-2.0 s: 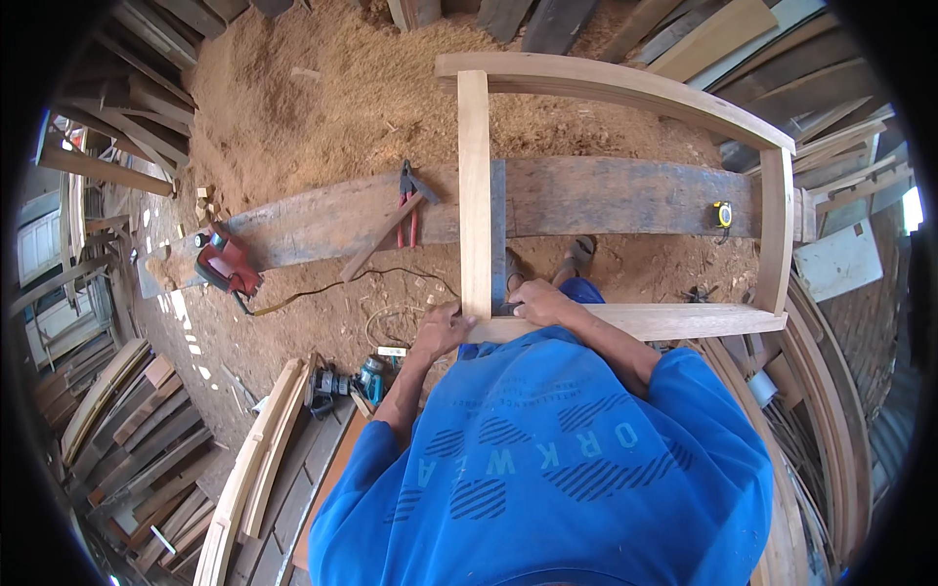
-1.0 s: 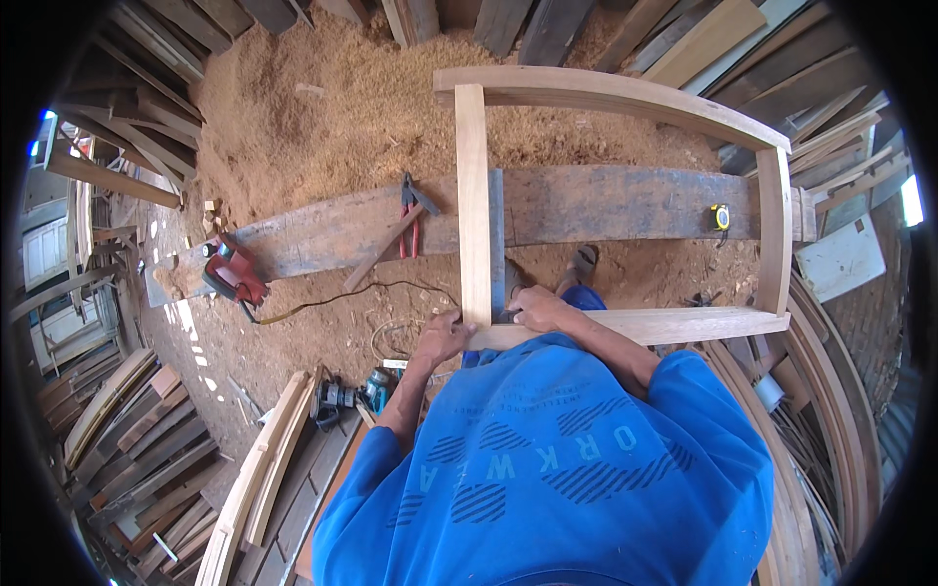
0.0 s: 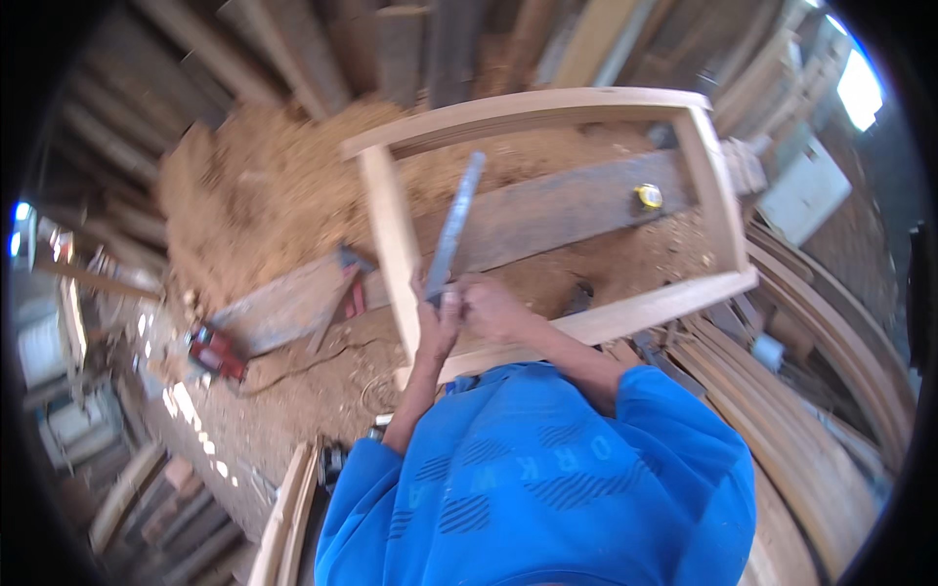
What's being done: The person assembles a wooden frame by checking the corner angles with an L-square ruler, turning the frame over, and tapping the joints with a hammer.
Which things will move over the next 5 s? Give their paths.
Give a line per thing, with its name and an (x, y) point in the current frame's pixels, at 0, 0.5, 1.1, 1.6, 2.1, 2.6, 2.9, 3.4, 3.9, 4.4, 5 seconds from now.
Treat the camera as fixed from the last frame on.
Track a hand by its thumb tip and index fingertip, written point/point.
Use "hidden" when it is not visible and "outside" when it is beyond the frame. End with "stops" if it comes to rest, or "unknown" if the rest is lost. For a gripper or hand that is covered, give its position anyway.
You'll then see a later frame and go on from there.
rectangular wooden frame: (557, 227) (630, 220) (643, 206) (645, 202) (663, 207) (663, 207) (641, 231) (638, 231) (640, 225) (644, 225) (634, 220)
metal L-square ruler: (453, 237) (621, 202) (693, 225) (693, 225) (701, 215) (649, 230) (665, 269) (670, 280) stops
left hand: (450, 293)/(424, 263) (635, 246)/(628, 247) (701, 275)/(692, 274) (702, 277)/(695, 275) (715, 245)/(708, 232) (627, 325)/(600, 340) (687, 301)/(660, 306) stops
right hand: (456, 310)/(444, 297) (737, 242)/(740, 238) (734, 263)/(727, 266) (734, 263)/(727, 266) (726, 228)/(709, 244) (701, 250)/(692, 249) (706, 250)/(697, 253) stops

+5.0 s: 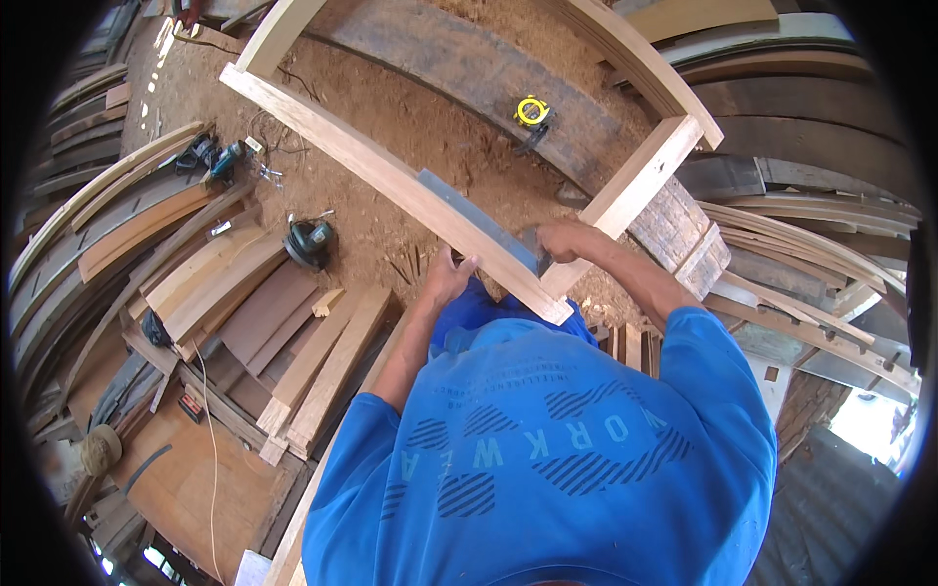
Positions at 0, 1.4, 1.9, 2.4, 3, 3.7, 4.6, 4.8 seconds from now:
rectangular wooden frame: (472, 100) (457, 72) (406, 51) (422, 36) (402, 13) outside outside (376, 3)
metal L-square ruler: (485, 227) (694, 188) (493, 41) (482, 9) outside outside outside (324, 49)
left hand: (473, 259)/(457, 238) (428, 228)/(421, 228) (335, 106)/(329, 88) (288, 35)/(270, 19) outside/(310, 5) outside/(308, 8) outside/(312, 1) outside
right hand: (555, 253)/(546, 252) (644, 196)/(653, 188) (448, 92)/(463, 80) (409, 40)/(419, 37) outside outside (339, 27)/(347, 26) (290, 91)/(296, 89)

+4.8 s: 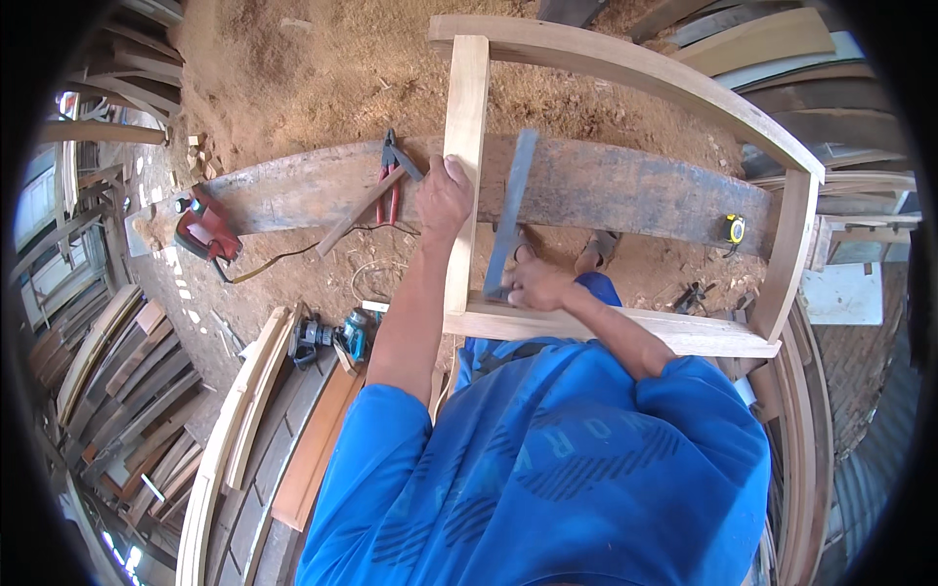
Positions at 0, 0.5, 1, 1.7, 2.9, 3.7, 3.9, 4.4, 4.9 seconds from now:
rectangular wooden frame: (623, 190) (630, 191) (635, 187) (644, 207) (719, 222) (751, 232) (748, 231) (742, 229) (739, 229)
metal L-square ruler: (507, 223) (480, 231) (482, 229) (479, 229) (737, 262) (754, 277) stops
left hand: (453, 159)/(447, 166) (452, 155)/(448, 165) (453, 155)/(449, 164) (447, 153)/(442, 161) (723, 315)/(717, 308) (742, 332)/(734, 324) stops
right hand: (515, 293)/(509, 282) (499, 307)/(492, 294) (498, 307)/(493, 295) (495, 301)/(489, 288) (783, 282)/(788, 265) (785, 272)/(785, 259) stops

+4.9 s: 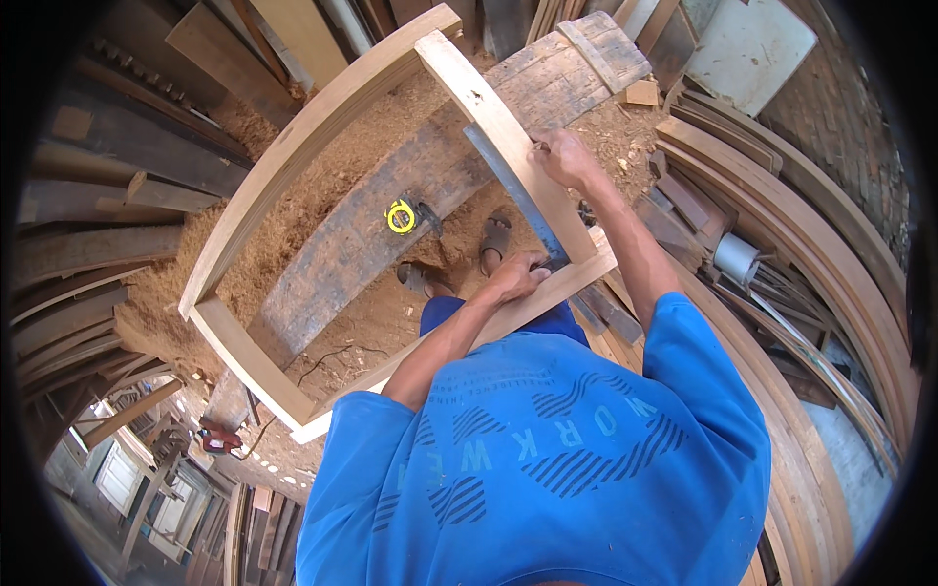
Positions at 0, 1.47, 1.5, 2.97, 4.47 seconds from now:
rectangular wooden frame: (393, 220) (336, 280) (338, 276) hidden (200, 504)
metal L-square ruler: (519, 199) (372, 478) (376, 473) hidden hidden
left hand: (547, 274)/(543, 264) (356, 447)/(370, 445) (366, 436)/(378, 434) unknown
right hand: (534, 156)/(529, 136) (301, 170)/(273, 135) (300, 166)/(271, 131) unknown

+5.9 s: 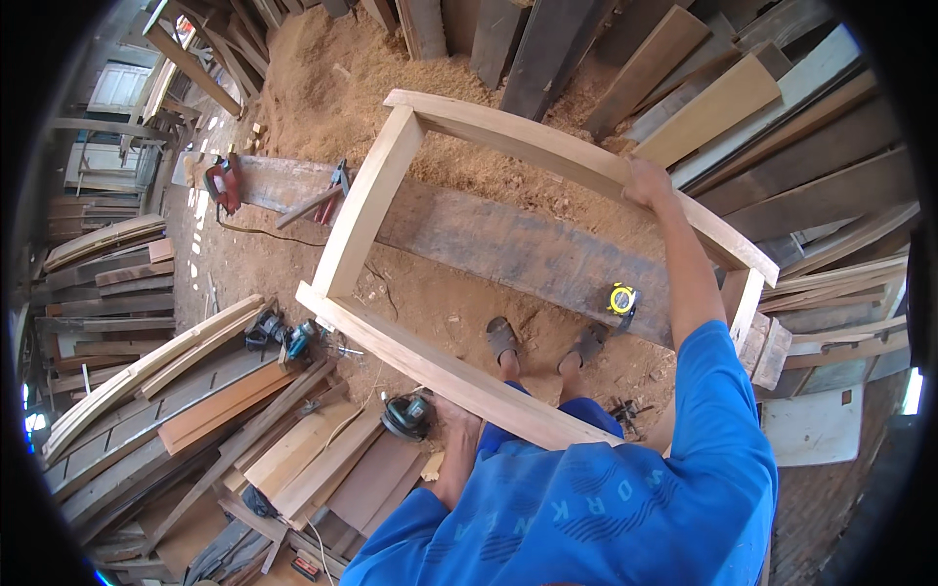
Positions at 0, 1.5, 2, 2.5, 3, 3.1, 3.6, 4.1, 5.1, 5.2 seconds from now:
rectangular wooden frame: (535, 275) (469, 232) (466, 227) (470, 228) (465, 229) (465, 228) (542, 271) (594, 293) (602, 291) (602, 292)
metal L-square ruler: hidden (402, 240) (390, 245) (390, 244) (385, 243) (385, 242) (451, 246) (648, 354) (664, 372) (664, 372)
left hand: (434, 376)/(449, 363) (337, 294)/(317, 299) (343, 293)/(338, 294) (343, 295)/(339, 295) (342, 293)/(334, 296) (337, 293)/(325, 295) (436, 275)/(456, 288) (615, 409)/(615, 400) (627, 424)/(623, 417) (627, 425)/(625, 416)
right hand: (632, 184)/(630, 159) (389, 302)/(393, 296) (378, 305)/(382, 300) (376, 304)/(379, 298) (374, 301)/(377, 296) (374, 300)/(378, 295) (471, 300)/(475, 288) (683, 440)/(686, 437) (667, 432)/(664, 425) (667, 433)/(664, 425)

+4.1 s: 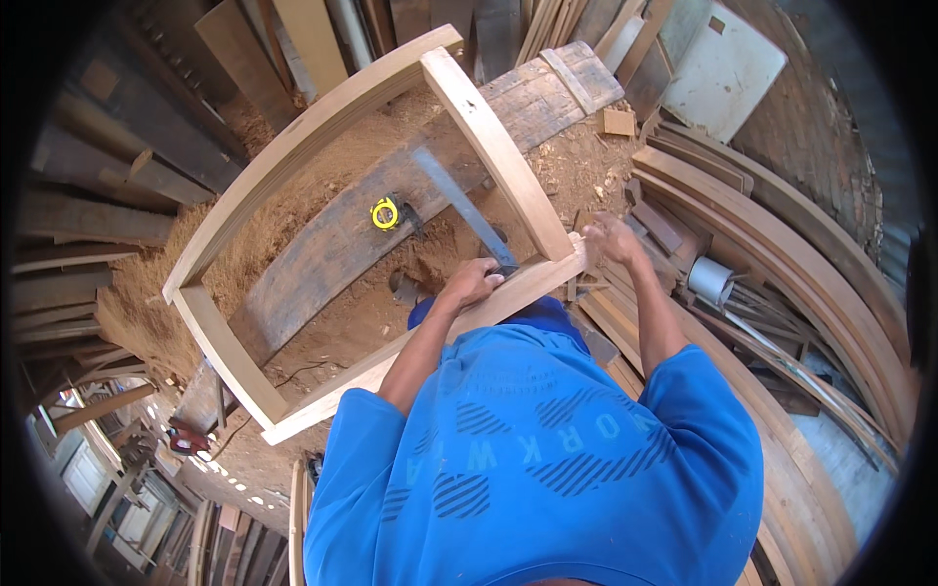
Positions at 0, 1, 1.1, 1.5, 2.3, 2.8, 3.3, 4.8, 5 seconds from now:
rectangular wooden frame: (381, 234) (382, 227) (382, 228) (381, 227) (381, 230) (381, 230) (351, 245) (277, 287) (276, 290)
metal L-square ruler: (469, 214) (502, 206) (503, 205) (502, 206) (502, 204) (504, 203) (420, 200) (264, 328) (283, 362)
left hand: (498, 277)/(495, 269) (524, 274)/(518, 272) (525, 274)/(521, 268) (524, 272)/(521, 265) (526, 272)/(522, 266) (527, 271)/(522, 265) (480, 247)/(475, 237) (256, 385)/(261, 383) (255, 384)/(260, 380)
right hand: (590, 225)/(595, 217) (570, 236)/(566, 232) (570, 236)/(565, 232) (570, 235)/(565, 232) (570, 235)/(564, 231) (570, 235)/(565, 229) (551, 186)/(550, 181) (279, 376)/(285, 369) (311, 398)/(312, 392)

